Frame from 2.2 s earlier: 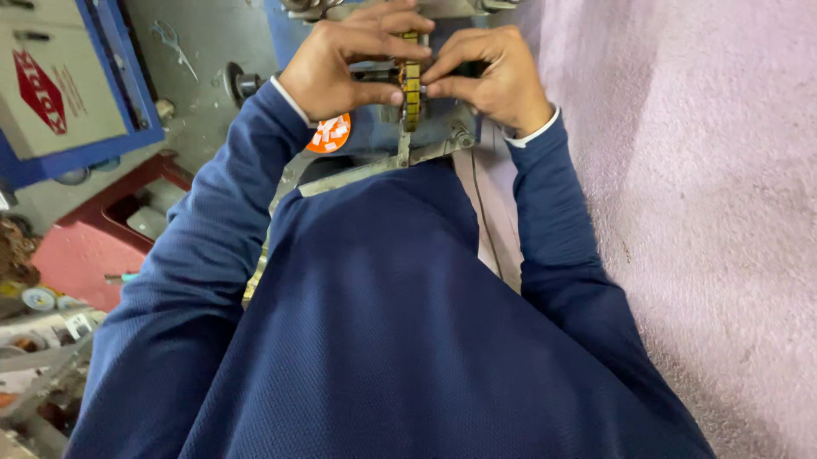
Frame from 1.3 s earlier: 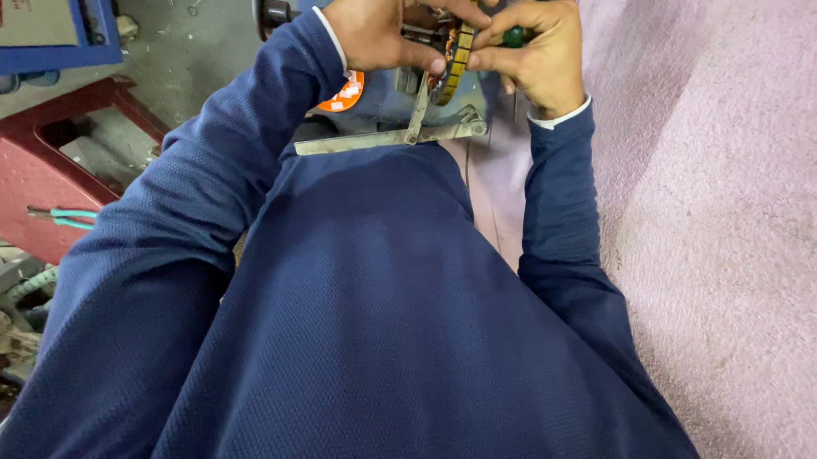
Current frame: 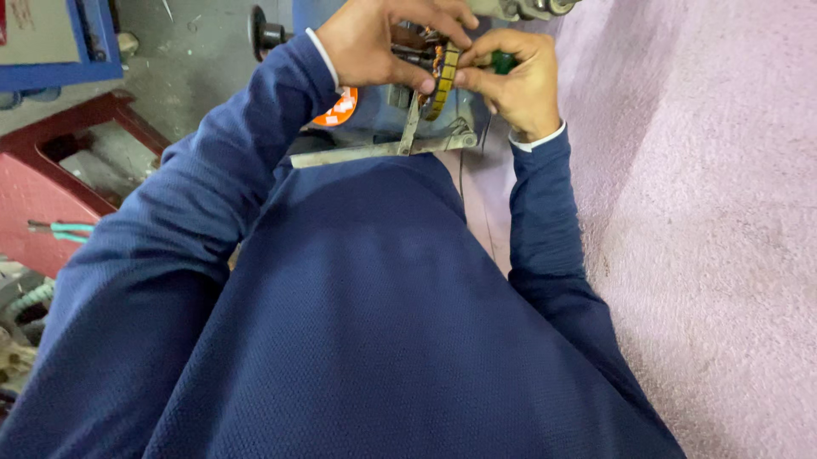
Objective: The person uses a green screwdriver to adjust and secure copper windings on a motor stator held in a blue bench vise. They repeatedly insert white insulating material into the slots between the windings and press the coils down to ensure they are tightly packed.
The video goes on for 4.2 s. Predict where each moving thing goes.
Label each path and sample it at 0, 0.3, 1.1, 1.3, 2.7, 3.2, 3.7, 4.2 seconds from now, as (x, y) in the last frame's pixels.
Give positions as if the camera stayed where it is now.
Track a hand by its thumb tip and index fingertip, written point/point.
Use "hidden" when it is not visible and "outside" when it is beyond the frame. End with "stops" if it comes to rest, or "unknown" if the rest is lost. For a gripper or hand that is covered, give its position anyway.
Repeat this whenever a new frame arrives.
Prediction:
green screwdriver: (502, 62) (501, 77) (505, 63) (501, 63) (527, 89) (546, 89) (523, 90) (559, 87)
left hand: (429, 91)/(464, 45) (431, 90)/(469, 40) (429, 87)/(467, 37) (429, 87)/(468, 37) (440, 69)/(466, 38) (439, 84)/(476, 39) stops
right hand: (456, 76)/(466, 67) (461, 74)/(469, 62) (454, 74)/(463, 61) (453, 74)/(462, 58) (494, 76)/(583, 78) (508, 79)/(587, 81) (498, 83)/(561, 75) (503, 76)/(539, 62)

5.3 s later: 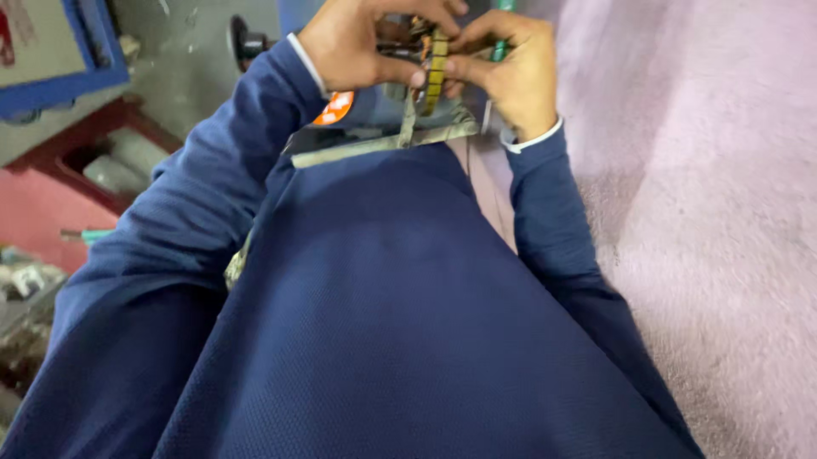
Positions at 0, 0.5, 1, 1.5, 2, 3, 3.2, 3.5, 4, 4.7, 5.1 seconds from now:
round motor stator with copper windings: (434, 59) (432, 57) (428, 63) (431, 59) (428, 56) (432, 60) (435, 56) (445, 59) (445, 55) (441, 50) (444, 44)
green screwdriver: (499, 51) (495, 54) (492, 59) (485, 82) (512, 68) (500, 74) (506, 72) (512, 67) (501, 47) (486, 41) (504, 44)
left hand: (420, 86)/(452, 33) (420, 88)/(452, 11) (412, 88)/(449, 24) (416, 75)/(447, 18) (418, 56)/(439, 9) (421, 60)/(449, 18) (423, 64)/(454, 15) (430, 80)/(466, 17) (429, 85)/(464, 18) (433, 57)/(456, 8) (430, 50)/(460, 1)
right hand: (446, 60)/(456, 50) (448, 60)/(456, 48) (443, 67)/(452, 61) (449, 63)/(456, 49) (494, 54)/(579, 37) (476, 59)/(534, 64) (478, 58)/(545, 56) (483, 59)/(497, 44) (460, 65)/(466, 52) (453, 62)/(464, 36) (471, 54)/(485, 20)

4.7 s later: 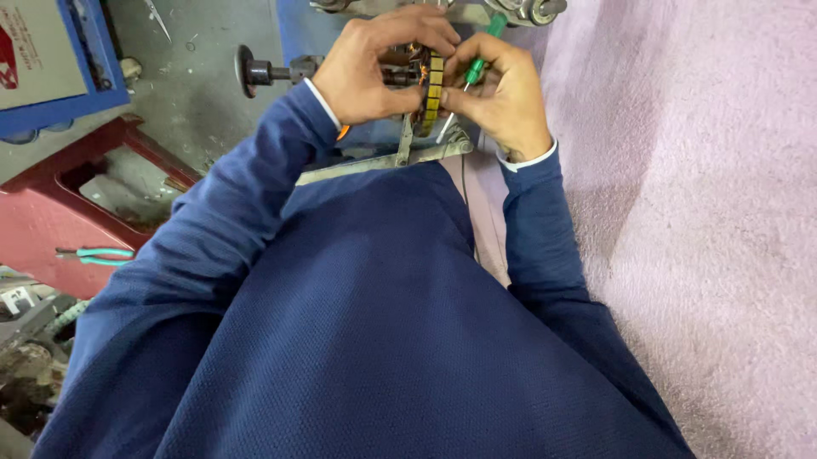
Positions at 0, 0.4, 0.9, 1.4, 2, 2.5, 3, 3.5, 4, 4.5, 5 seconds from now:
round motor stator with copper windings: (430, 83) (437, 80) (443, 84) (449, 87) (443, 88) (454, 85) (463, 84) (460, 79) (451, 94) stops
green screwdriver: (474, 73) (491, 76) (534, 116) (495, 143) (495, 85) (524, 82) (514, 63) (588, 102) (520, 155) (498, 158) (446, 180)
right hand: (443, 93)/(452, 69) (459, 85)/(472, 54) (509, 109)/(585, 104) (478, 117)/(524, 147) (476, 82)/(512, 75) (502, 81)/(568, 67) (502, 62)/(503, 64) (563, 88)/(637, 86) (513, 129)/(522, 110) (481, 141)/(488, 122) (422, 170)/(418, 161)

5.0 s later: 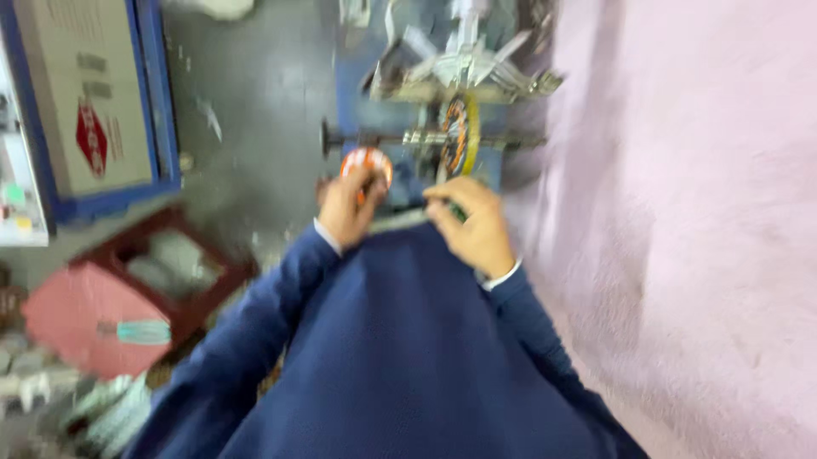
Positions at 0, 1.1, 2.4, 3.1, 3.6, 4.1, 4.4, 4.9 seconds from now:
round motor stator with copper windings: (460, 135) (460, 135) (443, 166) (447, 160) (447, 159) (442, 164) (435, 169) (427, 170)
green screwdriver: (456, 210) (454, 210) (486, 201) (479, 195) (471, 184) (487, 160) (485, 159) (481, 157)
small white insulating piece: hidden (431, 205) (460, 176) (454, 168) (450, 169) (446, 171) hidden hidden
left hand: (380, 187)/(382, 181) (428, 207)/(426, 200) (426, 177)/(450, 141) (430, 179)/(453, 147) (435, 168)/(451, 144) (429, 183)/(456, 144) (425, 186)/(452, 148) (426, 186)/(447, 152)
right hand: (436, 204)/(432, 197) (436, 203)/(439, 201) (462, 181)/(471, 173) (454, 174)/(462, 169) (452, 174)/(458, 166) (450, 174)/(452, 161) (446, 175)/(451, 163) (442, 171)/(452, 161)

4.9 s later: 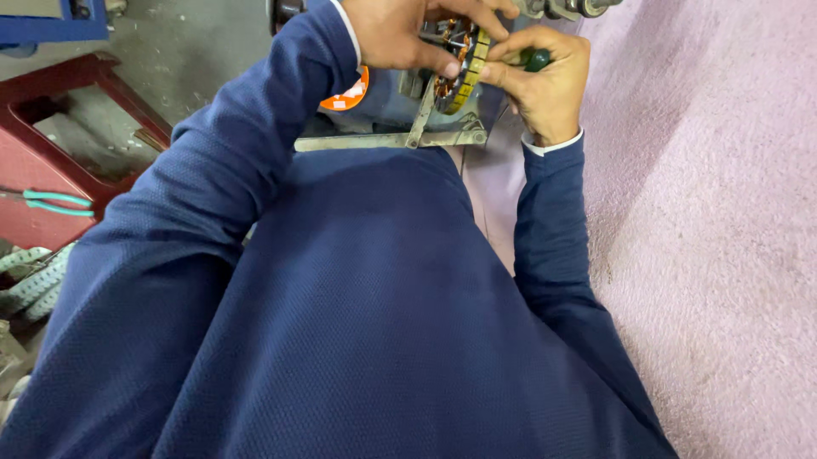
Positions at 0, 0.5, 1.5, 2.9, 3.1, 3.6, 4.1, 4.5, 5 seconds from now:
round motor stator with copper windings: (463, 59) (467, 58) (471, 52) (485, 64) (480, 77) (478, 88) (312, 198) (142, 161) outside
green screwdriver: (534, 60) (531, 71) (529, 69) (548, 62) (524, 64) hidden hidden hidden (427, 173)
left hand: (455, 80)/(500, 37) (456, 76)/(502, 29) (460, 72)/(501, 24) (415, 91)/(412, 79) (434, 71)/(445, 67) (466, 126)/(469, 85) (74, 178)/(291, 33) (54, 241)/(174, 22) outside
right hand: (478, 66)/(495, 56) (481, 66)/(496, 57) (487, 62)/(493, 59) (510, 91)/(523, 70) (494, 93)/(501, 75) (475, 113)/(495, 51) (329, 188)/(303, 114) (289, 156)/(266, 62) (407, 190)/(462, 155)

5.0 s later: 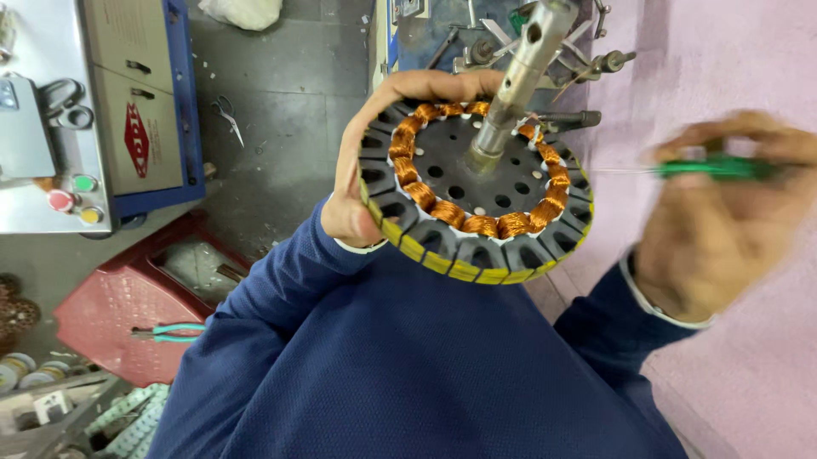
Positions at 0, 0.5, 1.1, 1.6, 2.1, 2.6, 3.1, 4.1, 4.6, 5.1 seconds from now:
round motor stator with copper windings: (477, 176) (469, 234) (428, 246) (438, 235) (434, 208) (467, 213) (490, 156) (480, 145) (478, 148) (491, 147)
green screwdriver: (677, 170) (636, 280) (637, 221) (711, 300) (556, 274) (660, 316) (551, 266) hidden hidden hidden
left hand: (366, 227)/(464, 85) (334, 303)/(470, 97) (284, 278)/(442, 112) (268, 257)/(471, 105) (330, 277)/(436, 90) (442, 316)/(443, 171) (492, 263)/(467, 175) (487, 232)/(446, 135) (486, 245)/(440, 145) (498, 257)/(449, 160)
right hand: (660, 186)/(708, 149) (708, 329)/(659, 258) (628, 212)/(659, 173) (682, 284)/(715, 215) (647, 342)/(574, 252) (718, 377)/(739, 351) (481, 235)/(512, 202) (463, 235)/(485, 193) (452, 246)/(476, 213) (453, 248)/(496, 226)

